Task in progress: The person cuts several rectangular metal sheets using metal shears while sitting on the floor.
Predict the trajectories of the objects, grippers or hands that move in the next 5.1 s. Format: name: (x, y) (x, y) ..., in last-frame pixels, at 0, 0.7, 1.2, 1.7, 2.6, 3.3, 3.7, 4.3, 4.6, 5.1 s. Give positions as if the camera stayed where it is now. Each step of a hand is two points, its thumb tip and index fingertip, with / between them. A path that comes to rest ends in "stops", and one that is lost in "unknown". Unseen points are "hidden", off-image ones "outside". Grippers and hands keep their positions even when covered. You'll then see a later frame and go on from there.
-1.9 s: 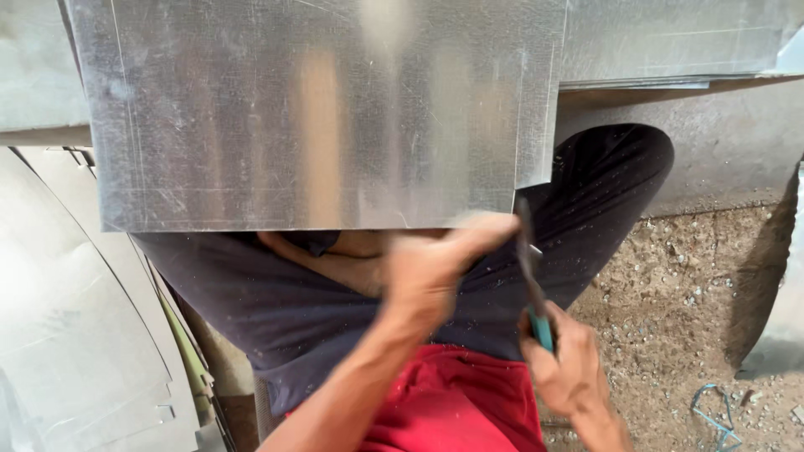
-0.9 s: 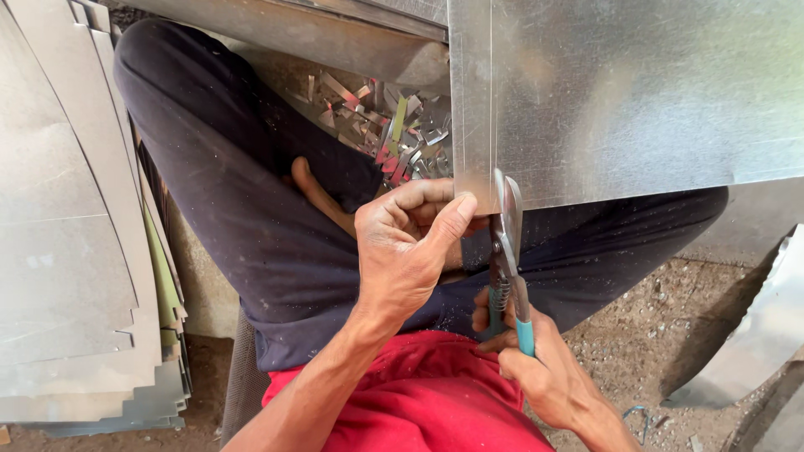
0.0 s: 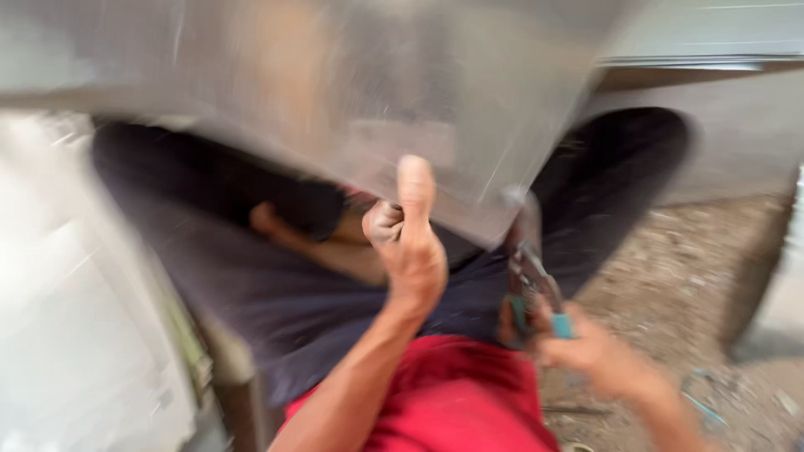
metal shears with teal handles: (530, 270) (543, 264) (549, 262) (542, 256) (435, 260) (432, 251) (528, 268) stops
rectangular metal sheet: (339, 82) (347, 145) (322, 116) (281, 92) (462, 74) (501, 71) (309, 79) (353, 113) (359, 106) (328, 93)
left hand: (428, 169)/(433, 191) (527, 214)/(522, 192) (543, 188)/(539, 181) (416, 231)/(397, 192) (347, 204)/(350, 187) (335, 136)/(340, 171) (423, 166)/(421, 186) (526, 201)/(521, 182) (527, 190)/(516, 174) (434, 209)/(414, 191)
right hand: (523, 348)/(496, 313) (525, 343)/(511, 312) (560, 326)/(557, 321) (554, 319)/(550, 309) (446, 352)/(416, 304) (438, 330)/(435, 327) (522, 341)/(495, 301) (512, 344)/(495, 301) (517, 326)/(513, 317) (532, 326)/(531, 328)

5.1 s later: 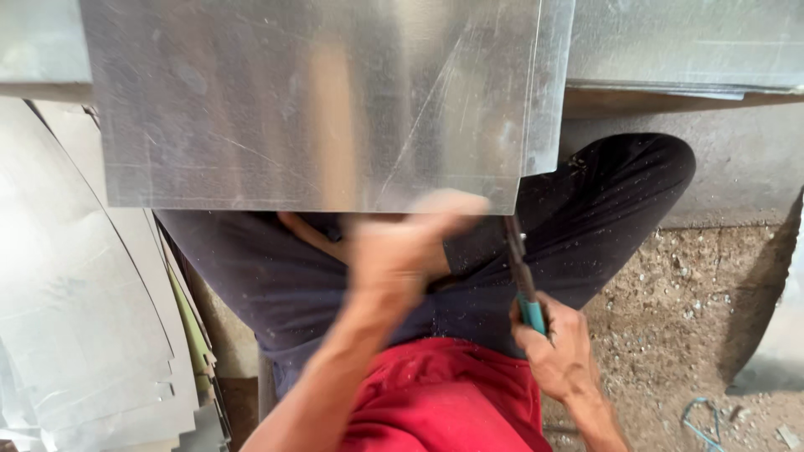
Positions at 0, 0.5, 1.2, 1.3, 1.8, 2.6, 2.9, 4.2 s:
metal shears with teal handles: (521, 270) (462, 277) (449, 263) (452, 262) (537, 275) (516, 257) (540, 284) (519, 268)
rectangular metal sheet: (327, 103) (485, 84) (416, 95) (448, 92) (310, 96) (294, 102) (168, 52) outside
rectangular metal sheet: (685, 43) (685, 43) (685, 43) (685, 43) (685, 43) (685, 43) (685, 43) outside
left hand: (425, 213)/(407, 197) (375, 218)/(378, 209) (364, 203)/(365, 210) (355, 155)/(354, 190) (476, 180)/(476, 177) (469, 191)/(470, 186) (484, 201)/(476, 191) (289, 119)/(255, 103)
right hand: (523, 333)/(522, 336) (470, 366)/(449, 335) (458, 335)/(455, 329) (459, 334)/(458, 333) (511, 352)/(491, 304) (524, 307)/(520, 296) (522, 305)/(526, 292) (510, 314)/(499, 306)

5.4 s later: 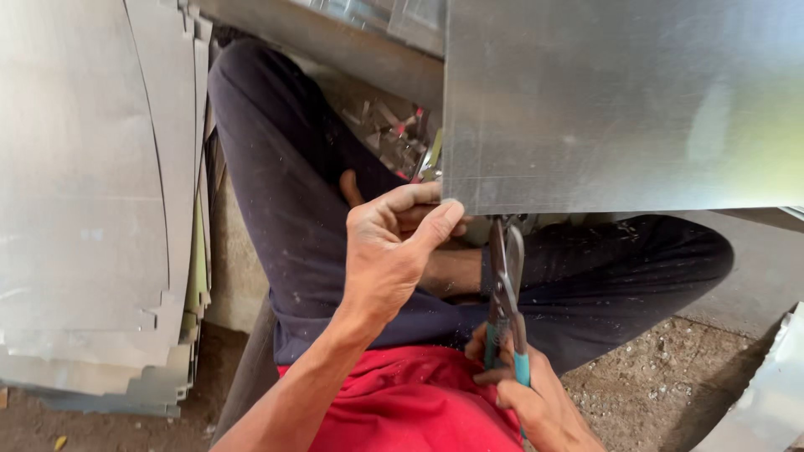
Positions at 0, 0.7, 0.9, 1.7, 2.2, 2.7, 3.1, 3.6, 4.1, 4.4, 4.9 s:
metal shears with teal handles: (506, 301) (504, 286) (499, 283) (573, 324) (560, 325) (561, 340) (515, 316) (512, 289) (520, 308) (572, 327) (566, 302)
rectangular metal sheet: (628, 103) (608, 132) (605, 130) (489, 120) (500, 115) (532, 123) (652, 160) (645, 166) (645, 150) (423, 115) (434, 131)
left hand: (455, 208)/(455, 189) (464, 222)/(464, 214) (475, 120)/(457, 175) (605, 266)/(600, 250) (621, 245)/(600, 232) (461, 169)/(457, 184) (464, 230)/(468, 221) (488, 235)/(492, 223) (506, 164)/(505, 193) (558, 242)/(554, 231) (576, 254)/(573, 233)
right hand: (505, 387)/(479, 335) (498, 361)/(489, 348) (493, 355)/(491, 351) (531, 385)/(520, 336) (555, 372)/(548, 369) (549, 390)/(547, 390) (504, 400)/(481, 361) (501, 370)/(488, 342) (520, 371)/(505, 348) (537, 390)/(523, 341) (534, 371)/(523, 338)

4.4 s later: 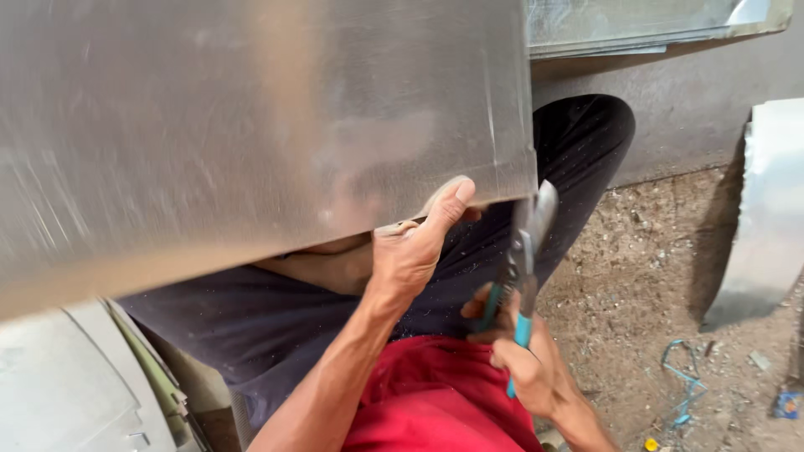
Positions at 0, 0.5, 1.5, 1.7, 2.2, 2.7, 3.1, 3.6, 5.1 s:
metal shears with teal handles: (523, 270) (508, 248) (512, 258) (470, 262) (405, 248) (406, 250) (450, 258) (507, 262) (455, 276)
rectangular metal sheet: (270, 126) (302, 136) (222, 116) (377, 65) (257, 101) (222, 111) (284, 57) (308, 104) (424, 73)
left hand: (461, 196)/(462, 184) (486, 200)/(479, 179) outside (280, 197)/(286, 223) (316, 212)/(319, 200) (306, 208)/(307, 212) (274, 152)/(311, 203) (490, 197)/(486, 182) (330, 214)/(335, 203)
right hand: (504, 347)/(483, 302) (495, 330)/(480, 299) (509, 322)/(502, 321) (475, 337)/(464, 330) (426, 345)/(395, 295) (423, 328)/(423, 324) (486, 336)/(457, 302) (484, 338)/(465, 288) (466, 357)/(446, 327)

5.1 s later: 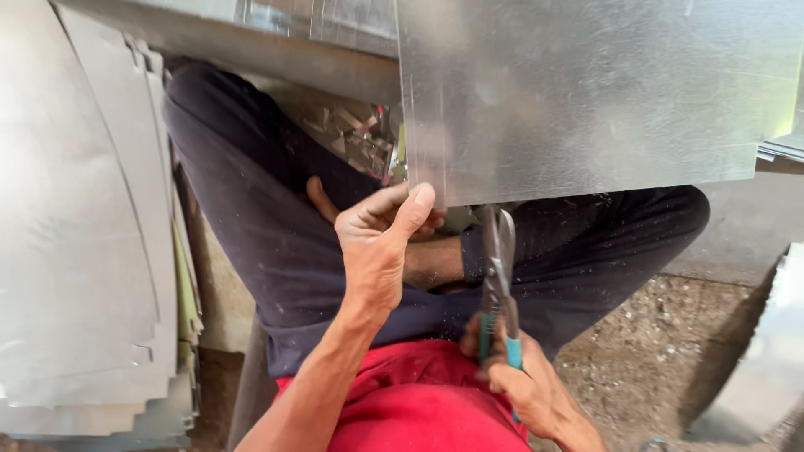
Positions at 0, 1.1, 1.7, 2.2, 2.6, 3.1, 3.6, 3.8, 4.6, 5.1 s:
metal shears with teal handles: (498, 289) (484, 271) (548, 261) (556, 266) (545, 280) (509, 245) (507, 248) (515, 255) (481, 265) (491, 282)
rectangular metal sheet: (597, 94) (561, 81) (409, 80) (410, 86) outside outside outside stops
rectangular metal sheet: outside outside outside outside outside outside outside outside outside (628, 15)
left hand: (415, 201)/(418, 192) (426, 113)/(419, 171) (546, 198)/(537, 183) (545, 213)/(537, 199) (515, 199)/(498, 205) (95, 169)/(154, 125) (405, 102)/(368, 34) (366, 115)/(337, 95) (321, 50)/outside (439, 172)/(428, 138)
right hand: (496, 366)/(476, 336) (495, 341)/(489, 331) (518, 330)/(505, 287) (529, 318)/(517, 316) (507, 287)/(512, 270) (485, 257)/(485, 252) (486, 277)/(484, 276) (496, 305)/(492, 303) (479, 342)/(459, 319) (482, 340)/(466, 324)

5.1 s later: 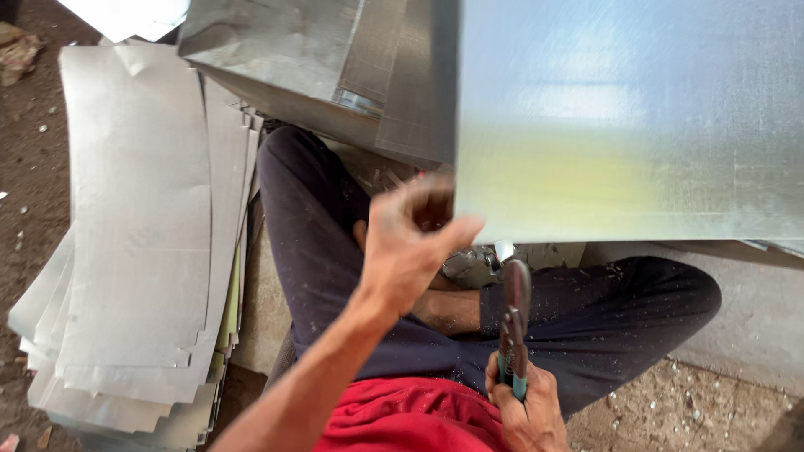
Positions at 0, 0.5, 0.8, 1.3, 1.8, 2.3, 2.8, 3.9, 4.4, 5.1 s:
metal shears with teal handles: (514, 329) (493, 298) (496, 290) (501, 288) (570, 351) (565, 328) (567, 340) (505, 298) (515, 301) (564, 314)
rectangular metal sheet: (634, 119) (602, 161) (598, 168) (596, 159) (434, 154) (422, 160) (410, 152) (622, 185) (635, 201) (406, 165)
left hand: (481, 216)/(475, 190) (458, 237)/(463, 228) (459, 232)/(462, 225) (465, 143)/(447, 191) (567, 265)/(567, 258) (571, 274)/(568, 259) (586, 259)/(572, 249) (479, 231)/(482, 224) (496, 179)/(477, 210) (561, 248)/(557, 237)
right hand: (500, 383)/(487, 366) (487, 375)/(467, 335) (489, 364)/(475, 328) (492, 354)/(494, 358) (537, 408)/(525, 360) (537, 386)/(528, 359) (560, 385)/(560, 383) (494, 372)/(478, 327) (503, 363)/(499, 364) (540, 376)/(528, 333)

